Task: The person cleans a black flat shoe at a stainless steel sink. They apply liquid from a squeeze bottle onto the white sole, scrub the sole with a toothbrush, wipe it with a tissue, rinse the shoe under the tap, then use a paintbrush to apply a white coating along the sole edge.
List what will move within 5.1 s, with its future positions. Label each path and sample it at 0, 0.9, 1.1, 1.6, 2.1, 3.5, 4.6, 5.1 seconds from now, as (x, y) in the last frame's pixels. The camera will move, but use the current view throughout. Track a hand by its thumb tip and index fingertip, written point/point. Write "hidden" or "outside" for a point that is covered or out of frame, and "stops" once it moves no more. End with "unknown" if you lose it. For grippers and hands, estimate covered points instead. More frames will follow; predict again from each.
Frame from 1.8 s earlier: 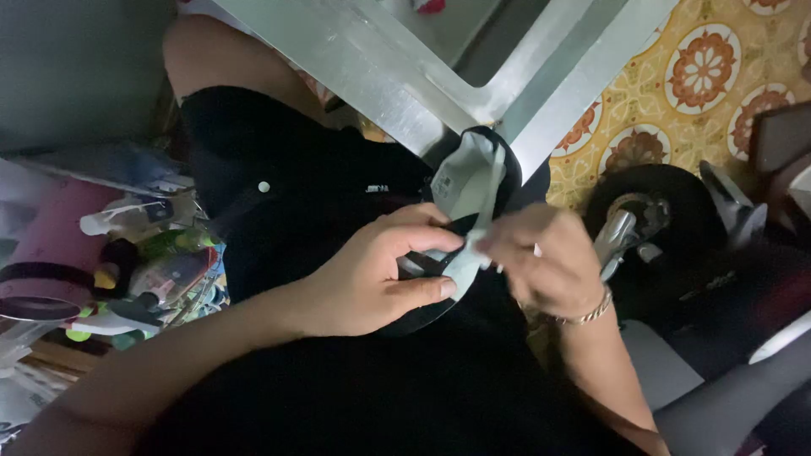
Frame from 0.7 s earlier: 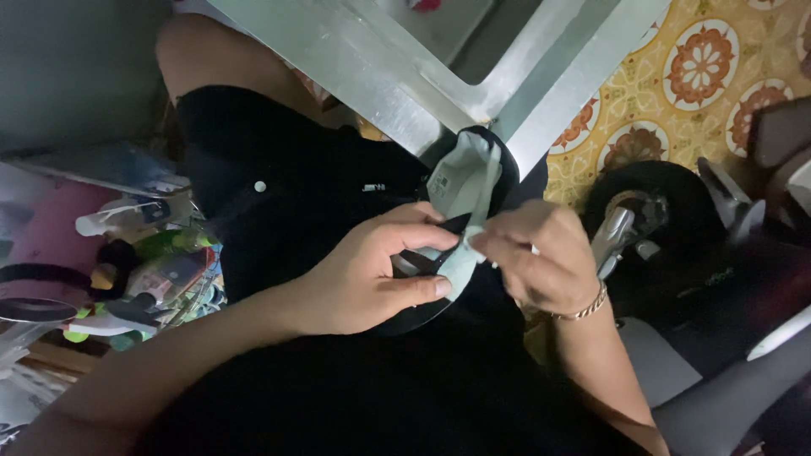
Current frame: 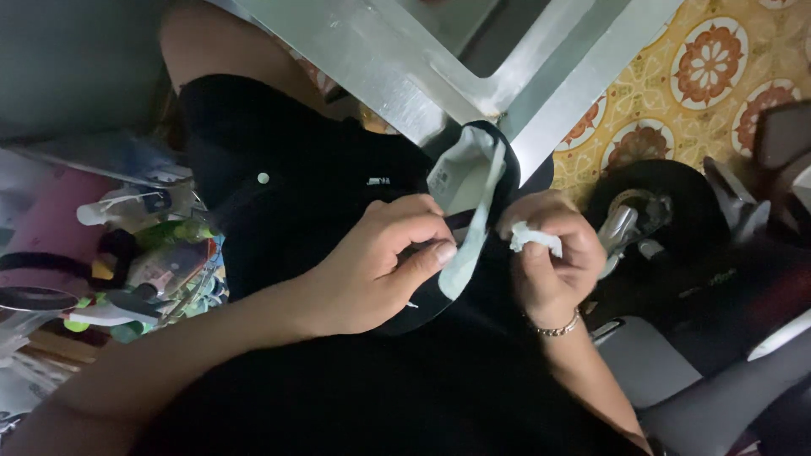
black flat shoe with white stripe: (459, 228) (398, 70) outside outside outside outside outside outside
small crumpled white tissue: (533, 238) (677, 40) (687, 13) (716, 60) stops
left hand: (452, 253)/(441, 255) (407, 109)/(399, 104) outside/(373, 0) outside outside outside outside outside
right hand: (529, 241)/(532, 232) (655, 61)/(697, 21) (652, 28)/outside outside outside outside outside outside

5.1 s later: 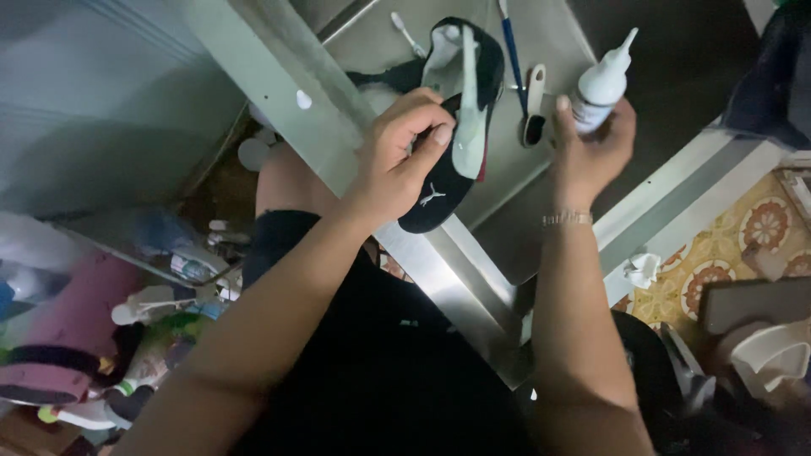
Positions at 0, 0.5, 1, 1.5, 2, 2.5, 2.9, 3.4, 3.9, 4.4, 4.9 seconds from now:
black flat shoe with white stripe: (456, 127) (412, 72) (423, 76) (431, 78) (444, 102) (466, 131) (475, 135) stops
white squeeze bottle: (599, 89) (529, 95) (534, 77) stops
blue and white toothbrush: (412, 41) (412, 41) (412, 41) (472, 48) (535, 55) (622, 172) (597, 138) (588, 129) (585, 130) stops
left hand: (447, 128)/(446, 130) (396, 81)/(396, 90) (407, 90)/(409, 97) (416, 91)/(418, 98) (436, 105)/(430, 120) (465, 117)/(451, 122) (475, 121)/(460, 129) stops
right hand: (561, 103)/(601, 94) (496, 110)/(519, 101) (475, 79)/(477, 82) (445, 75)/(458, 74) (499, 68)/(489, 70) (564, 166)/(573, 157) (537, 136)/(544, 136) (526, 133)/(544, 134) (519, 136)/(539, 136) (514, 142)/(534, 140) (509, 145)/(531, 141)

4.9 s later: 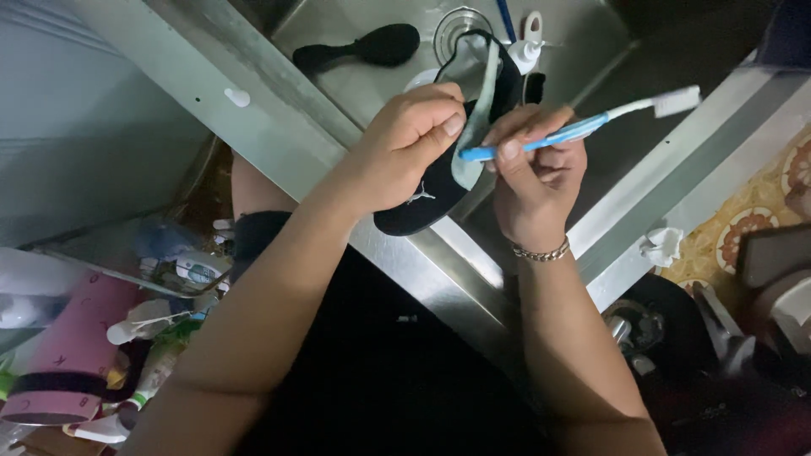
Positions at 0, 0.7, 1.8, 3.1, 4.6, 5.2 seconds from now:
blue and white toothbrush: (580, 128) (575, 116) (574, 125) outside (569, 144) (566, 144)
left hand: (464, 122)/(448, 133) (462, 121)/(447, 136) (461, 121)/(448, 134) (446, 101)/(431, 122) (464, 122)/(449, 132) (463, 121)/(442, 132)
right hand: (501, 146)/(526, 138) (499, 153)/(518, 153) (488, 159)/(515, 146) outside (513, 137)/(526, 136) (504, 139)/(520, 142)

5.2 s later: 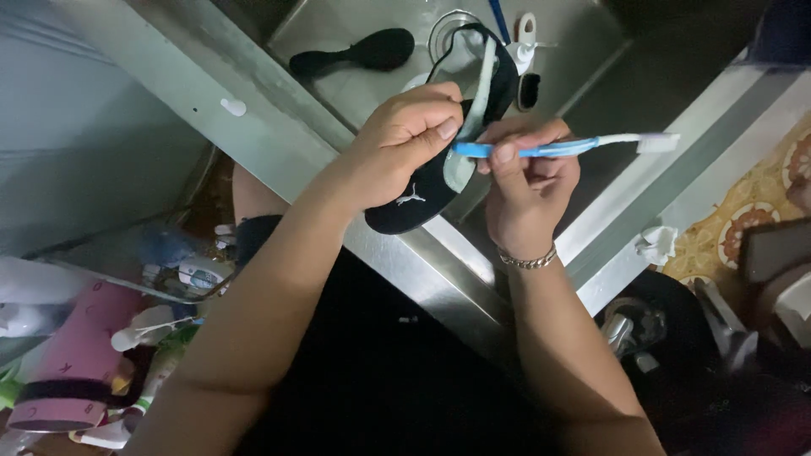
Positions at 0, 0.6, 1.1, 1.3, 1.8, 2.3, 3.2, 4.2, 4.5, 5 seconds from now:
black flat shoe with white stripe: (457, 129) (459, 134) (461, 134) (459, 134) (460, 132) (454, 133) (433, 118) (412, 103) (410, 92) (414, 92)
blue and white toothbrush: (566, 147) (573, 148) (575, 147) (573, 146) (574, 143) (597, 136) (494, 141) stops
larger white tissue: hidden hidden hidden hidden hidden hidden hidden (517, 350) (525, 374) (566, 390)
left hand: (461, 125)/(440, 138) (461, 131)/(444, 144) (462, 132)/(443, 141) (461, 133)/(443, 149) (464, 134)/(445, 145) (451, 120)/(442, 133) (425, 93)/(425, 105) (403, 68)/(412, 84) (399, 61)/(409, 75) (403, 56)/(424, 65)
right hand: (503, 142)/(520, 146) (509, 144)/(526, 142) (513, 143)/(529, 142) (510, 140)/(522, 149) (516, 136)/(527, 142) (543, 121)/(553, 127) (530, 373)/(526, 368) (512, 354)/(512, 351) (525, 380)/(525, 380) (618, 430)/(604, 421)

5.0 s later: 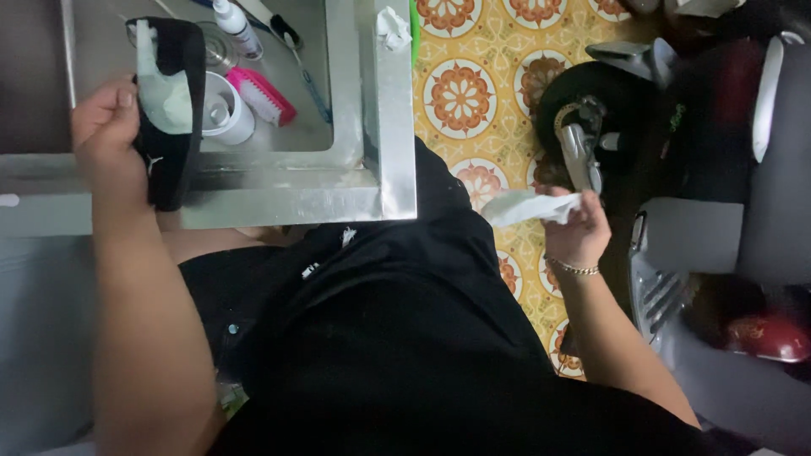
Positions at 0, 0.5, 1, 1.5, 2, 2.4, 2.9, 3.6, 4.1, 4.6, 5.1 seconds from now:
black flat shoe with white stripe: (169, 111) (265, 174) (329, 262) (334, 256) (339, 253) stops
larger white tissue: (532, 206) (466, 198) (387, 231) (378, 250) (368, 251) (370, 259) (391, 239) (404, 252) (387, 262) (381, 254) (378, 252)
left hand: (127, 96)/(152, 88) (258, 194)/(260, 206) (328, 261)/(333, 272) (338, 264)/(341, 276) (347, 267)/(347, 272) (347, 268)/(351, 268) (348, 269)/(351, 273) (350, 282)/(349, 268) (349, 280)/(352, 268) stops
right hand: (589, 196)/(576, 199) (489, 163)/(491, 156) (383, 233)/(389, 226) (373, 248)/(379, 240) (364, 251)/(369, 247) (371, 245)/(367, 245) (399, 207)/(398, 214) (411, 193)/(396, 193) (379, 249)/(381, 244) (380, 246)/(379, 250) (377, 252)/(377, 253)

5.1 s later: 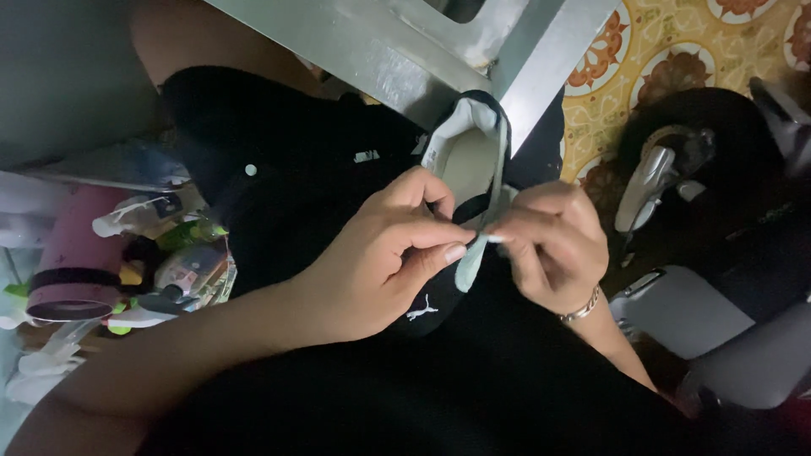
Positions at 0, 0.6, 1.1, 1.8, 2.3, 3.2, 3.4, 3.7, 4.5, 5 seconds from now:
black flat shoe with white stripe: (461, 215) (460, 216) (462, 214) (462, 217) (461, 216) (457, 220) (455, 219) (457, 218) (460, 200) (455, 196)
larger white tissue: (497, 231) (493, 242) (488, 247) (483, 250) (477, 257) (504, 216) (510, 206) (509, 209) (549, 265) (544, 267)
left hand: (459, 254)/(469, 245) (457, 249)/(450, 246) (457, 249)/(448, 247) (457, 246)/(448, 244) (455, 243)/(444, 244) (451, 246)/(438, 248) (449, 244)/(434, 248) (450, 243)/(438, 247) (449, 313)/(440, 232) (429, 308)/(428, 203)
right hand: (495, 231)/(496, 232) (496, 229)/(497, 229) (488, 235)/(488, 236) (493, 252)/(480, 252) (492, 259)/(476, 260) (485, 272)/(469, 280) (487, 272)/(470, 272) (485, 282)/(465, 287) (632, 199)/(627, 197) (637, 183)/(624, 180)

